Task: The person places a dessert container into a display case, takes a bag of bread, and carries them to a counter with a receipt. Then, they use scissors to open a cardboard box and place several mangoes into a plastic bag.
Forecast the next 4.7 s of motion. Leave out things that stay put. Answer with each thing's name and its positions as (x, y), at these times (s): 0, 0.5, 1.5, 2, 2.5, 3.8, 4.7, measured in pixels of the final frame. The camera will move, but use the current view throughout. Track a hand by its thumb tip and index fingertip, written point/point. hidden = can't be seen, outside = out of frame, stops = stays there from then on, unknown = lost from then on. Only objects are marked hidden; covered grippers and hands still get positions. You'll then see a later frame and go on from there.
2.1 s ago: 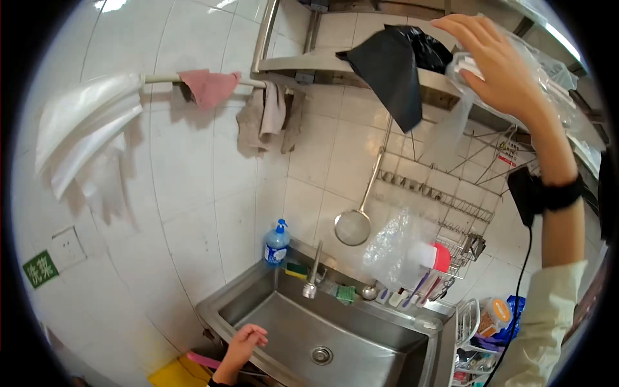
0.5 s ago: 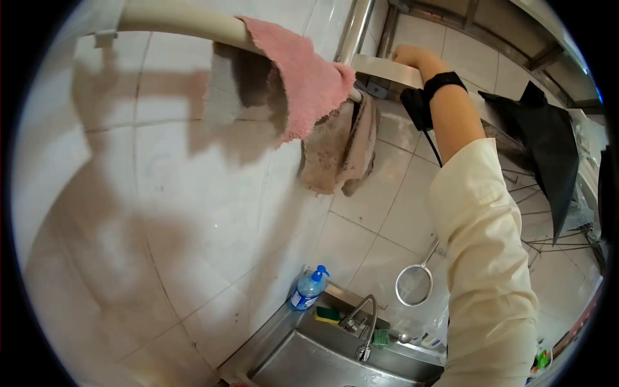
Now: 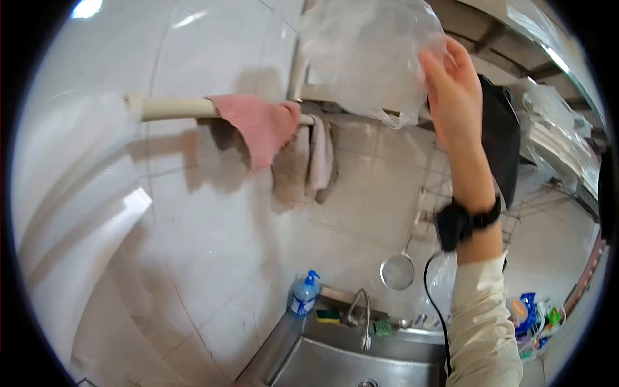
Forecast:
clear plastic bag: hidden (337, 336) outside hidden hidden (562, 303) (535, 278)

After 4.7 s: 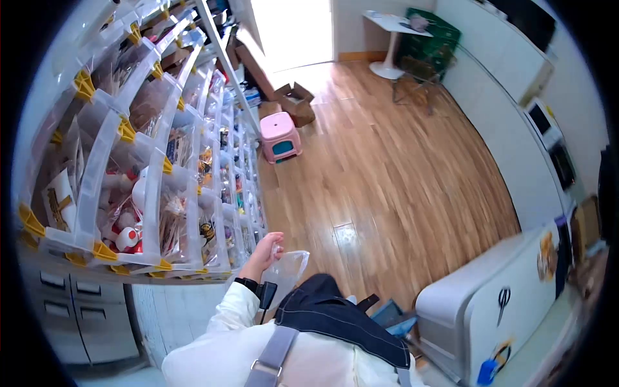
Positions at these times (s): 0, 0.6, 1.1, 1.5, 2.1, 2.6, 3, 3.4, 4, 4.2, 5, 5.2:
clear plastic bag: (285, 274) (292, 153) (316, 73) (299, 69) (306, 113) (314, 112) (315, 110) (317, 110) (305, 94) (295, 88) (302, 95) (300, 92)
mango in white foam net: hidden hidden hidden hidden hidden hidden hidden (294, 120) (294, 83) (303, 77) (301, 108) (311, 111)
left hand: (279, 232)/(281, 232) (307, 122)/(309, 122) (299, 69)/(301, 69) (290, 69)/(292, 70) (317, 100)/(319, 103) (315, 103)/(318, 102) (316, 102)/(318, 101) (317, 102)/(319, 101) (307, 89)/(305, 93) (299, 82)/(297, 88) (318, 78)/(315, 81) (311, 82)/(309, 85)
right hand: (394, 338)/(395, 339) (426, 185)/(425, 187) (393, 92)/(395, 95) (330, 52)/(328, 55) (288, 110)/(290, 111) (293, 118)/(295, 117) (292, 120)/(296, 119) (292, 123)/(295, 123) (293, 78)/(292, 85) (302, 72)/(303, 83) (297, 106)/(300, 111) (306, 112)/(309, 114)

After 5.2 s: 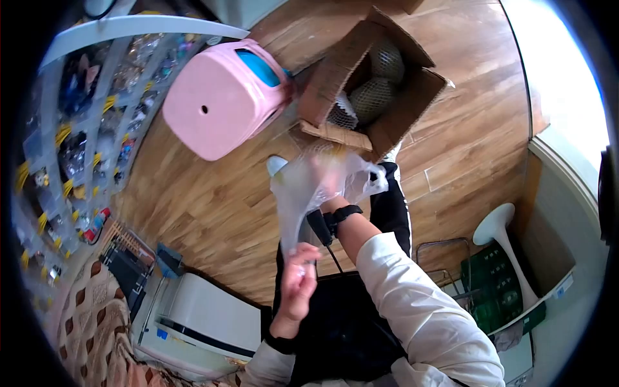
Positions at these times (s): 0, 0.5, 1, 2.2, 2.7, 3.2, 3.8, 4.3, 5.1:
clear plastic bag: (314, 189) (331, 171) (317, 161) (303, 166) (292, 178) (280, 175) (294, 156) (292, 156) (286, 164)
mango in white foam net: (319, 166) (330, 160) (306, 151) (294, 156) (282, 158) hidden hidden hidden hidden
mango in white foam net: (371, 99) (371, 99) hidden (403, 177) (318, 192) (305, 167) (293, 147) (293, 145) (289, 153)
mango in white foam net: (387, 61) (387, 61) (387, 61) (387, 61) (387, 61) (387, 61) hidden hidden (404, 143)
open brown cardboard box: (370, 89) (370, 89) (370, 89) (370, 89) (370, 89) (370, 89) (370, 89) (371, 97) (386, 103)
left hand: (316, 274)/(319, 253) (325, 217)/(327, 203) (310, 202)/(308, 195) (288, 199)/(290, 185) (282, 205)/(284, 188) (255, 202)/(261, 185) (268, 187)/(271, 172) (270, 186)/(271, 173) (275, 193)/(274, 176)
right hand: (309, 156)/(313, 158) (385, 97)/(382, 88) (354, 91)/(352, 79) (410, 171)/(395, 150) (306, 190)/(315, 176) (304, 172)/(298, 152) (389, 62)/(393, 56) (371, 63)/(384, 55) (407, 137)/(409, 134)

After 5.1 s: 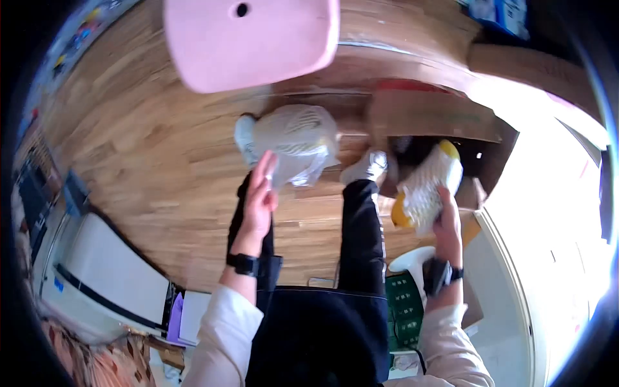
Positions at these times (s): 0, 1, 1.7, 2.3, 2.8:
clear plastic bag: (295, 145) (276, 138) (292, 143) (178, 368) (113, 381)
mango in white foam net: (300, 131) (267, 120) hidden hidden hidden
mango in white foam net: (427, 187) (289, 147) (296, 143) (175, 374) (111, 385)
left hand: (267, 178)/(267, 152) (235, 162)/(228, 155) (257, 172)/(259, 176) (186, 383)/outside outside
right hand: (439, 187)/(431, 178) (304, 153)/(292, 123) (338, 136)/(340, 136) outside (143, 225)/(160, 203)

